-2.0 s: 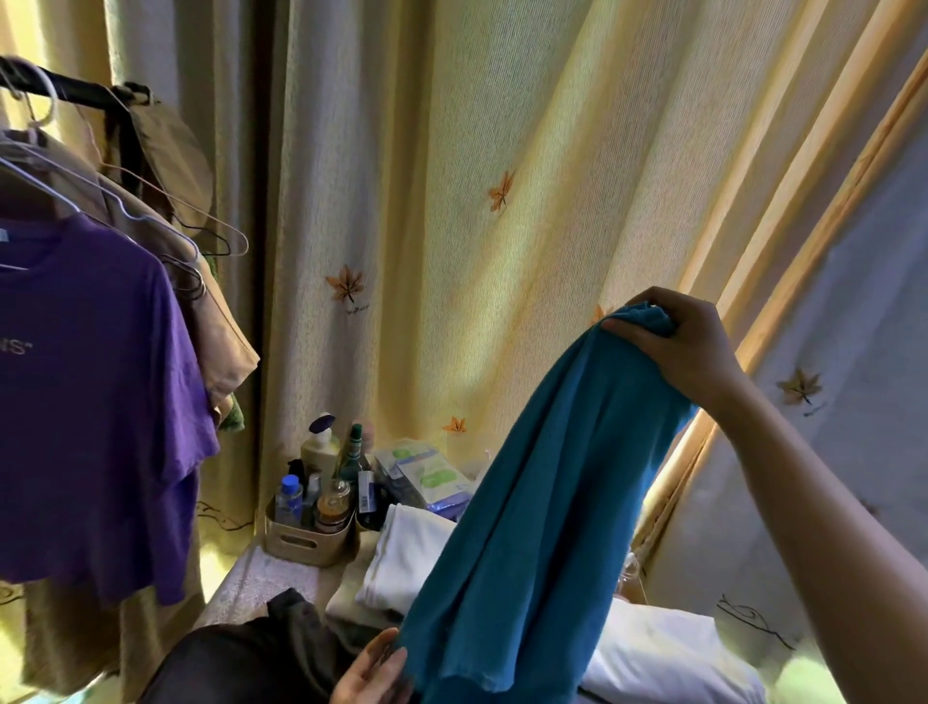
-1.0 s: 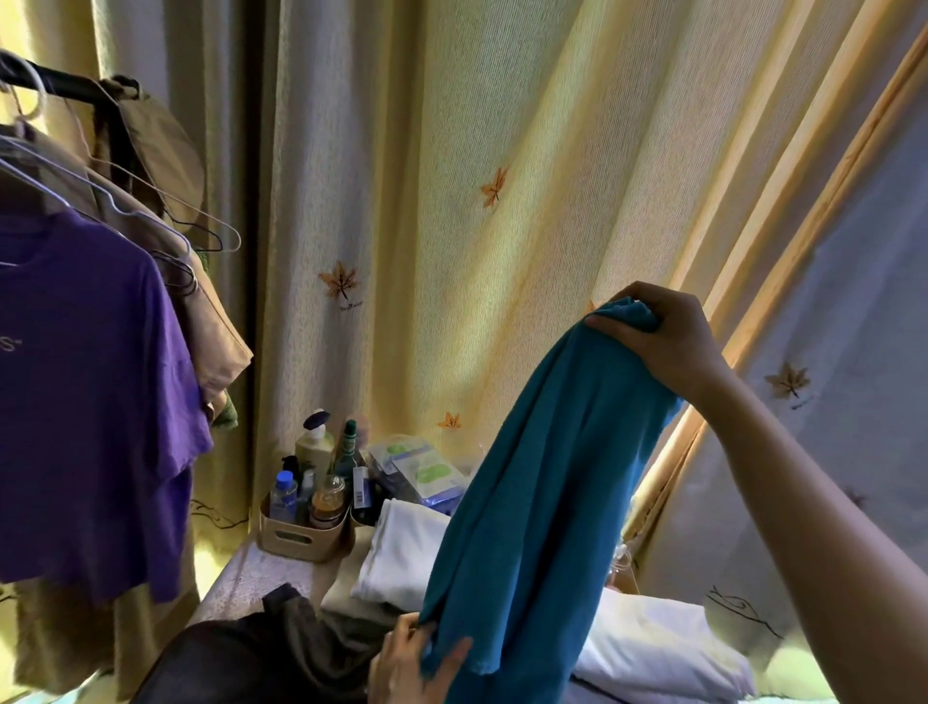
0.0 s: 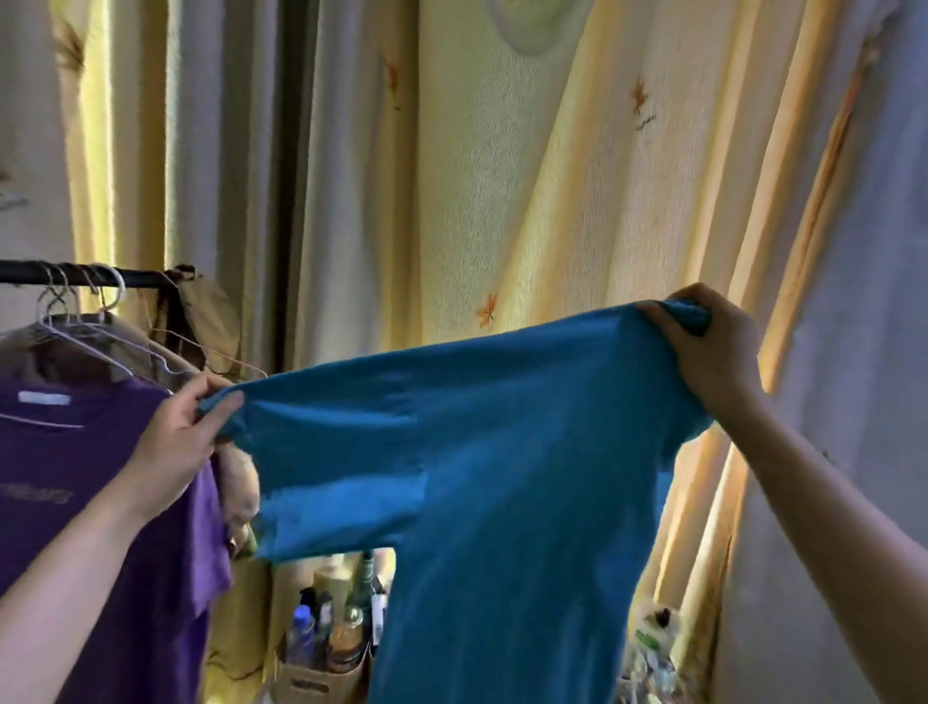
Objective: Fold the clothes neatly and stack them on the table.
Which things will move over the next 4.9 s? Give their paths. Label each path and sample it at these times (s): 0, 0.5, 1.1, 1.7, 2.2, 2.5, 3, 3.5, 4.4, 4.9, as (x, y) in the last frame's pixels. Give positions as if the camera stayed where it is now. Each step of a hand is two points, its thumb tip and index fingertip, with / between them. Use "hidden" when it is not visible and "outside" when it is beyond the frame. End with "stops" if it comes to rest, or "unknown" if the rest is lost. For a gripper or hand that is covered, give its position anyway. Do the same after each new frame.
teal T-shirt: (522, 501) (481, 545) (471, 612) (359, 626) (298, 475) (363, 582) outside outside outside outside
left hand: (243, 397)/(243, 398) (300, 522)/(336, 541) (343, 612)/(340, 572) (229, 608)/(231, 592) (125, 512)/(125, 500) outside outside outside outside outside
right hand: (643, 304)/(659, 315) (600, 320)/(608, 340) (598, 406)/(595, 401) (458, 330)/(474, 329) (417, 227)/(438, 228) (438, 395)/(456, 376) outside outside outside outside/(398, 667)

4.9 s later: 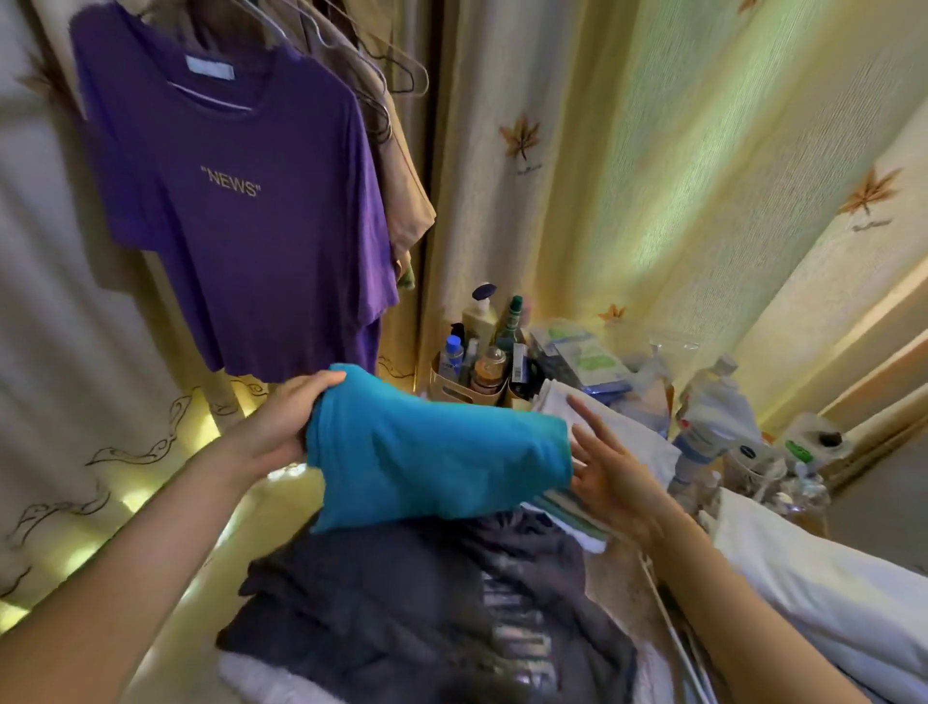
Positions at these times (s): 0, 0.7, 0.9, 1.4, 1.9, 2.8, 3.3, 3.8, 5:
teal T-shirt: (428, 457) (359, 397) (335, 359) (288, 569) (359, 533) (465, 423) (585, 419) stops
dark gray printed T-shirt: (442, 610) (442, 610) (442, 610) (442, 610) (442, 610) (442, 610) (442, 610) (470, 591) (492, 610)
left hand: (343, 376)/(354, 384) (321, 324)/(326, 262) (303, 307)/(295, 239) (229, 636)/(234, 607) (309, 514)/(292, 516) (417, 417)/(427, 411) (445, 529)/(452, 513) (468, 552)/(479, 534) (506, 535)/(507, 533)
right hand: (564, 435)/(557, 404) (514, 337)/(524, 319) (509, 315)/(518, 300) (445, 656)/(459, 631) (485, 568)/(488, 572) (573, 475)/(585, 478) (596, 563)/(591, 555) (542, 572)/(567, 565) (581, 643)/(581, 638)

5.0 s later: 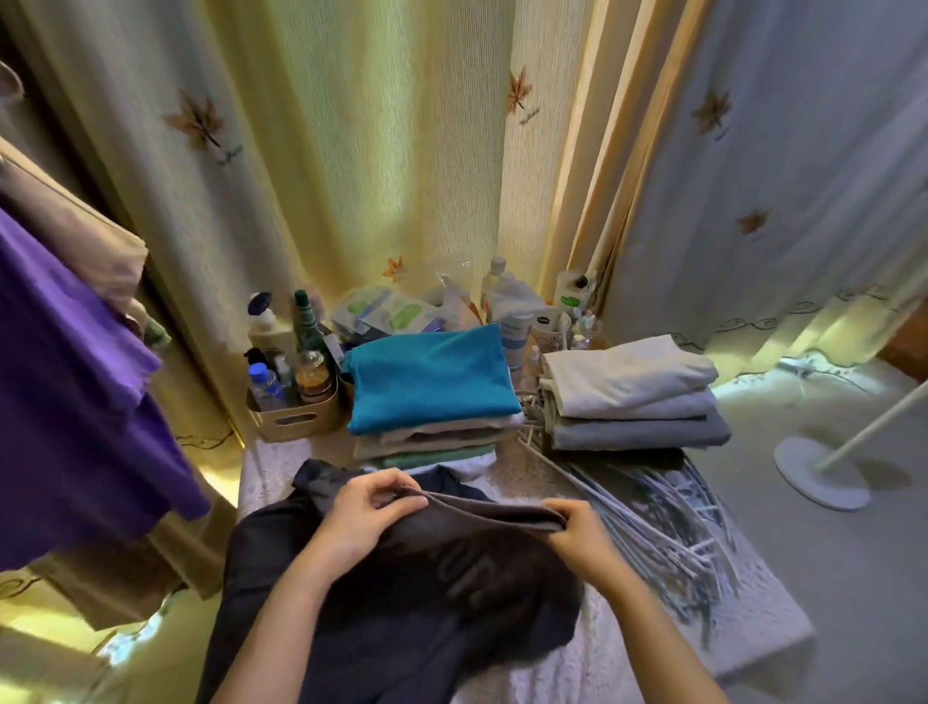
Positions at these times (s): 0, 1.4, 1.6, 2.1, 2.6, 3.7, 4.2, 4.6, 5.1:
dark gray printed T-shirt: (450, 566) (456, 471) (429, 539) (409, 549) hidden hidden hidden (390, 369) hidden
left hand: (422, 502)/(422, 499) (372, 395)/(380, 413) (408, 429)/(409, 440) (411, 448)/(423, 449) (416, 466)/(445, 434) (422, 425)/(415, 405) (248, 358)/(258, 395) unknown
right hand: (523, 534)/(521, 529) (477, 396)/(481, 413) (408, 434)/(425, 443) (413, 434)/(416, 447) (414, 472)/(395, 395) (451, 88)/(444, 74) (576, 151)/(566, 144) (577, 102)/(561, 114) (617, 53)/(597, 49)

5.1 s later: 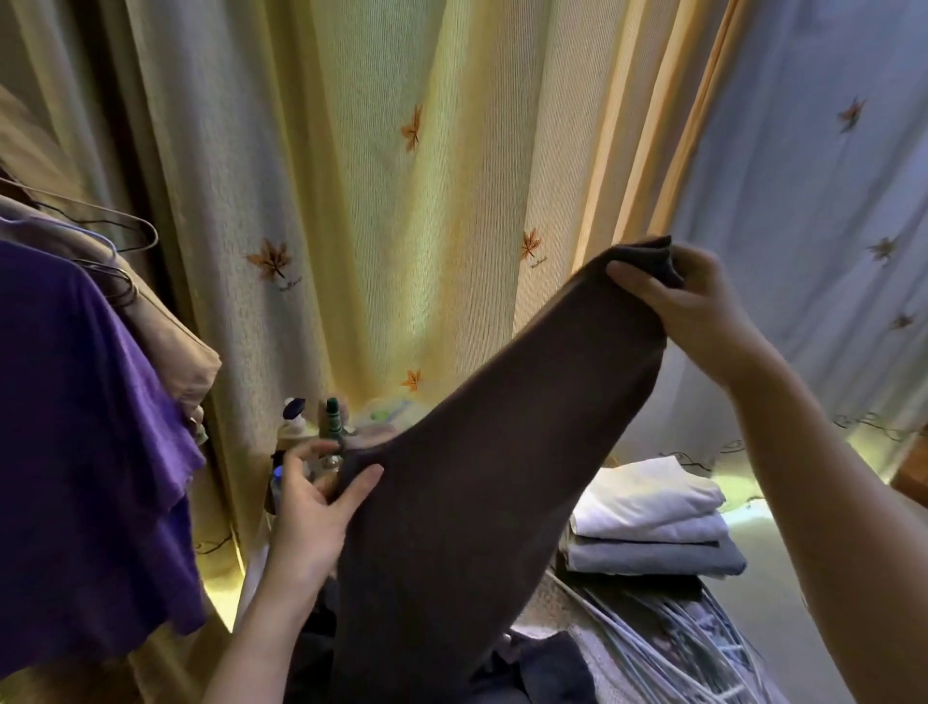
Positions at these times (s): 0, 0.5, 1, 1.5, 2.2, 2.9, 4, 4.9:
dark gray printed T-shirt: (486, 486) (349, 472) (431, 545) (409, 695) outside outside outside outside
left hand: (377, 473)/(346, 433) (250, 471)/(216, 425) outside/(358, 668) outside outside outside outside outside
right hand: (616, 266)/(601, 259) (445, 243)/(437, 239) (499, 393)/(485, 397) (391, 575)/(374, 544) outside/(474, 692) outside outside outside

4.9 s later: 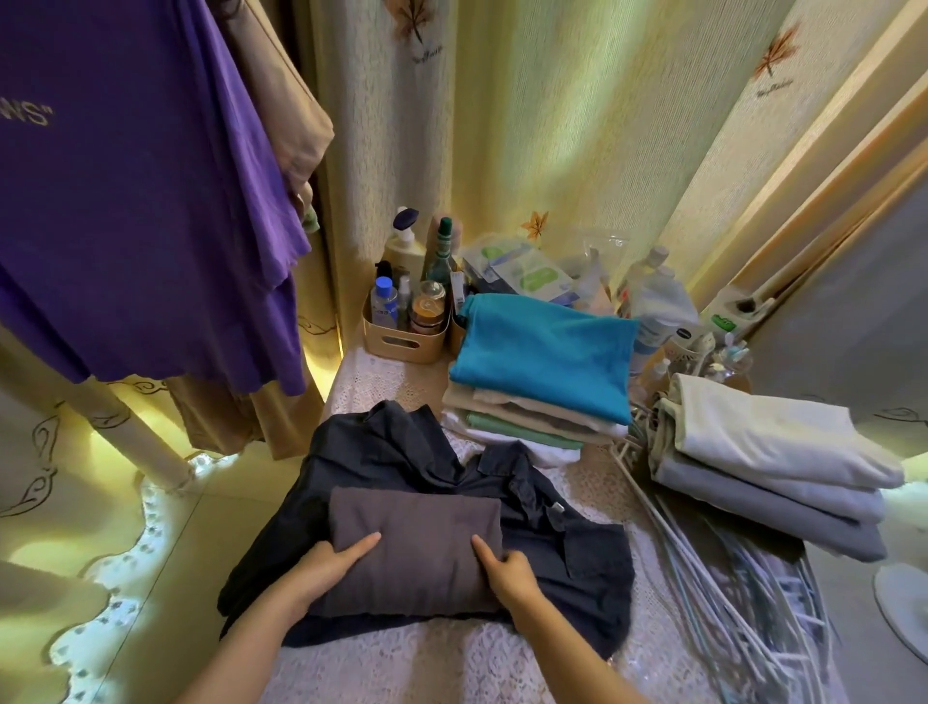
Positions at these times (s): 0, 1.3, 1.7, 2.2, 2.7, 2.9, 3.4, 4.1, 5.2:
dark gray printed T-shirt: (413, 552) (557, 347) stops
black collared button shirt: (428, 467) (428, 467) (485, 541) (491, 517) (587, 355) (623, 359) (566, 395) (522, 449) (539, 507)
left hand: (383, 533)/(355, 542) (495, 455)/(484, 433) (519, 490)/(506, 461) (462, 436)/(464, 402) outside outside (464, 27)/(439, 85) (478, 316)/(482, 272) (520, 343)/(586, 307)
right hand: (472, 537)/(480, 570) (613, 530)/(608, 519) (603, 554)/(615, 573) (636, 448)/(625, 434) outside outside (923, 83)/(880, 149) (601, 301)/(600, 308) (561, 331)/(566, 302)

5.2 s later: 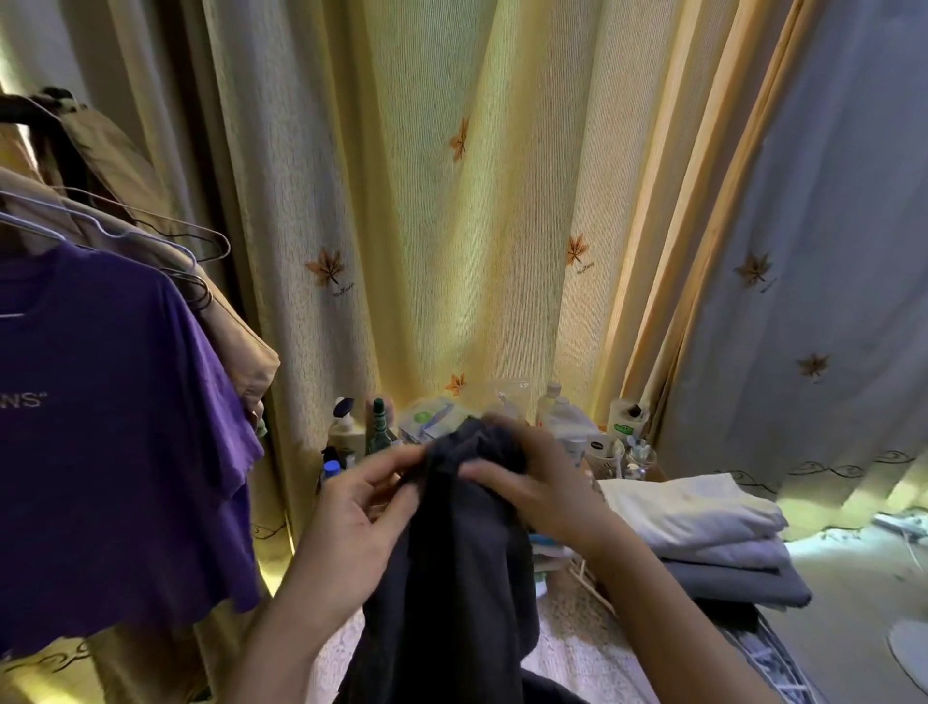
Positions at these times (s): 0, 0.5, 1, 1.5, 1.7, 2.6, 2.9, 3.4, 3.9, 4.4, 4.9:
black collared button shirt: (450, 573) (462, 471) (501, 481) (512, 438) (534, 418) (477, 445) (462, 449) (454, 489) (340, 481) (461, 655) outside
left hand: (430, 480)/(454, 448) (383, 372)/(418, 362) (500, 406)/(461, 364) (437, 481)/(435, 478) (376, 427)/(385, 424) (276, 405)/(240, 403) (308, 407)/(380, 417) (359, 481)/(365, 493) (252, 482)/(258, 439) outside outside
right hand: (452, 465)/(450, 447) (449, 289)/(472, 251) (460, 337)/(482, 303) (541, 254)/(532, 244) (573, 239)/(567, 225) (619, 220)/(599, 210) (599, 252)/(587, 252) (566, 290)/(541, 292) (448, 228)/(450, 239) (590, 509)/(572, 503) (508, 609)/(499, 605)

